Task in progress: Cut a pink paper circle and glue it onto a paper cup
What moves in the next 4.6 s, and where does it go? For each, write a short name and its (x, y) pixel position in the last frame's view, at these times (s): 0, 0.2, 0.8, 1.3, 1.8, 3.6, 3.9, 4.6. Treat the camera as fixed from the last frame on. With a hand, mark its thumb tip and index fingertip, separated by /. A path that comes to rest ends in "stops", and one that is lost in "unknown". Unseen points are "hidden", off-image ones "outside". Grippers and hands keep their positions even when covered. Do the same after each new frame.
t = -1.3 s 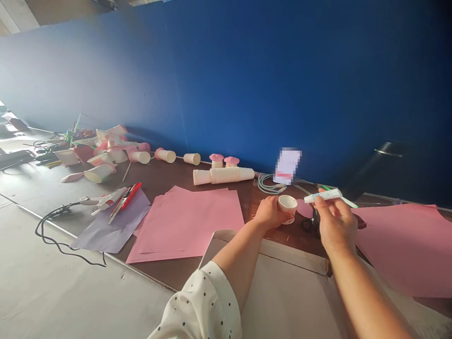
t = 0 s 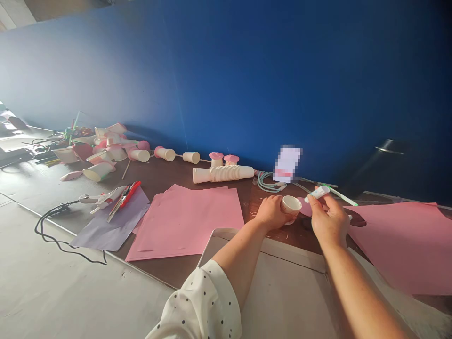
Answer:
white glue pen: (318, 194) (321, 194) (309, 196) (301, 195) (298, 195) (311, 193) (308, 194) (300, 195)
right hand: (311, 195)/(315, 188) (316, 195)/(320, 187) (304, 197)/(305, 189) (297, 200)/(296, 192) (296, 198)/(297, 189) (305, 194)/(307, 186) unknown

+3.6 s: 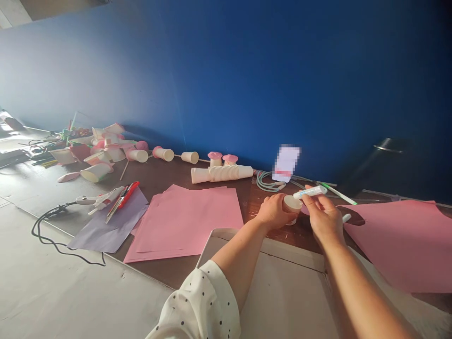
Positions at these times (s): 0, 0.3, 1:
white glue pen: (310, 192) (307, 193) (299, 194)

